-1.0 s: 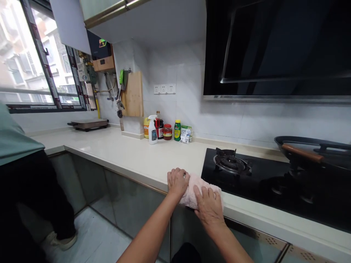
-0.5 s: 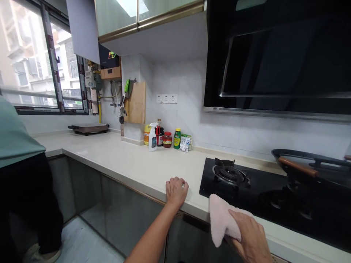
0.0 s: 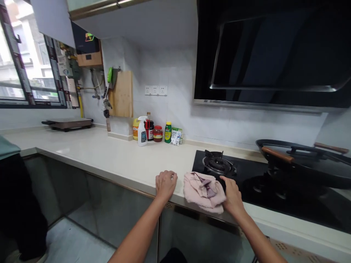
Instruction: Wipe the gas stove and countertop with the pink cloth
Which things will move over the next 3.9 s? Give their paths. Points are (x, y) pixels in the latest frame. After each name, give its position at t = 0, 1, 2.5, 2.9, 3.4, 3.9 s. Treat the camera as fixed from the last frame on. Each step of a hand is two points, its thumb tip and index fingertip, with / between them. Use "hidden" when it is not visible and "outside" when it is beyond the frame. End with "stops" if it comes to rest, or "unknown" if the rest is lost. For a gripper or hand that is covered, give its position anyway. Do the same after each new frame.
pink cloth: (204, 192) (223, 188) (218, 206) (180, 192) (130, 176) (164, 189)
left hand: (174, 174)/(176, 177) (232, 185)/(221, 176) (236, 227)/(225, 200) (186, 190)/(181, 182) (134, 166)/(127, 168) (166, 186)/(151, 188)
right hand: (219, 186)/(219, 179) (244, 195)/(241, 195) (242, 198)/(240, 195) (243, 200)/(241, 196) (241, 214)/(236, 203) (237, 204)/(232, 197)

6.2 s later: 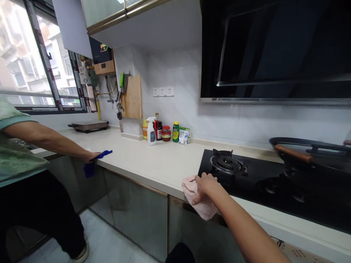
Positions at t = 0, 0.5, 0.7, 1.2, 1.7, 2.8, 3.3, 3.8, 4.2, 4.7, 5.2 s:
pink cloth: (199, 197) (197, 193) (198, 190) (204, 196) hidden (192, 180) (243, 200) (330, 221) (224, 197) (345, 220) (324, 202)
right hand: (194, 208)/(196, 181) (194, 204)/(195, 180) (194, 204)/(193, 182) (204, 204)/(202, 189) unknown

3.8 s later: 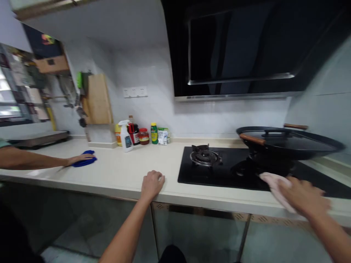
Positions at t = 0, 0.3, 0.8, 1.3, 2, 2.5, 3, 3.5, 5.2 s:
pink cloth: (281, 190) (204, 191) (289, 186) (276, 175) (254, 165) (251, 163) (247, 165) (256, 174) hidden
right hand: (283, 177)/(288, 182) (202, 187)/(201, 180) (288, 177)/(291, 178) (267, 165)/(269, 165) (242, 161)/(242, 161) (238, 163)/(237, 160) (247, 174)/(246, 173) (262, 186)/(265, 189) unknown

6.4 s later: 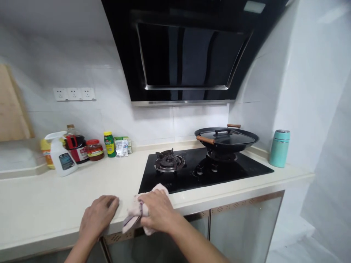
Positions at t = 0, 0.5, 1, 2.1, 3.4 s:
pink cloth: (143, 209) (212, 184) (223, 181) (235, 180) (231, 203)
right hand: (138, 222)/(138, 202) (212, 181)/(212, 174) (224, 180)/(228, 176) (238, 179)/(238, 171) (226, 189)/(223, 194)

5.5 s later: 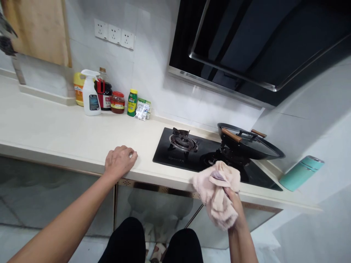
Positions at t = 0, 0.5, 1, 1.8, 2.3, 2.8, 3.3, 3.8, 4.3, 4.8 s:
pink cloth: (217, 192) (211, 188) (208, 185) (220, 191) (211, 185) (217, 188) (211, 179) (186, 174) (251, 189) (275, 194)
left hand: (135, 153)/(133, 156) (135, 153)/(133, 156) (135, 153)/(133, 156) (135, 153)/(133, 156) (135, 153)/(133, 156) (135, 153)/(134, 156) (135, 154)/(134, 155) (171, 157)/(170, 159) (170, 162)/(168, 159) (172, 164)/(170, 160)
right hand: (218, 183)/(218, 178) (227, 183)/(226, 180) (206, 183)/(209, 175) (219, 177)/(223, 183) (210, 175)/(214, 177) (230, 180)/(229, 175) (191, 192)/(193, 171) (171, 189)/(168, 170) (246, 187)/(247, 181) (276, 195)/(275, 192)

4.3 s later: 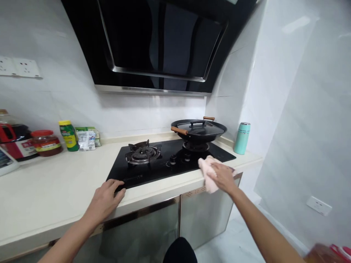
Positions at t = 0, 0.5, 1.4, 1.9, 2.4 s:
pink cloth: (212, 172) (231, 166) (175, 192) (227, 172) (220, 175)
right hand: (207, 173)/(208, 167) (230, 167)/(231, 165) (176, 198)/(175, 193) (228, 179)/(226, 163) (217, 181)/(220, 164)

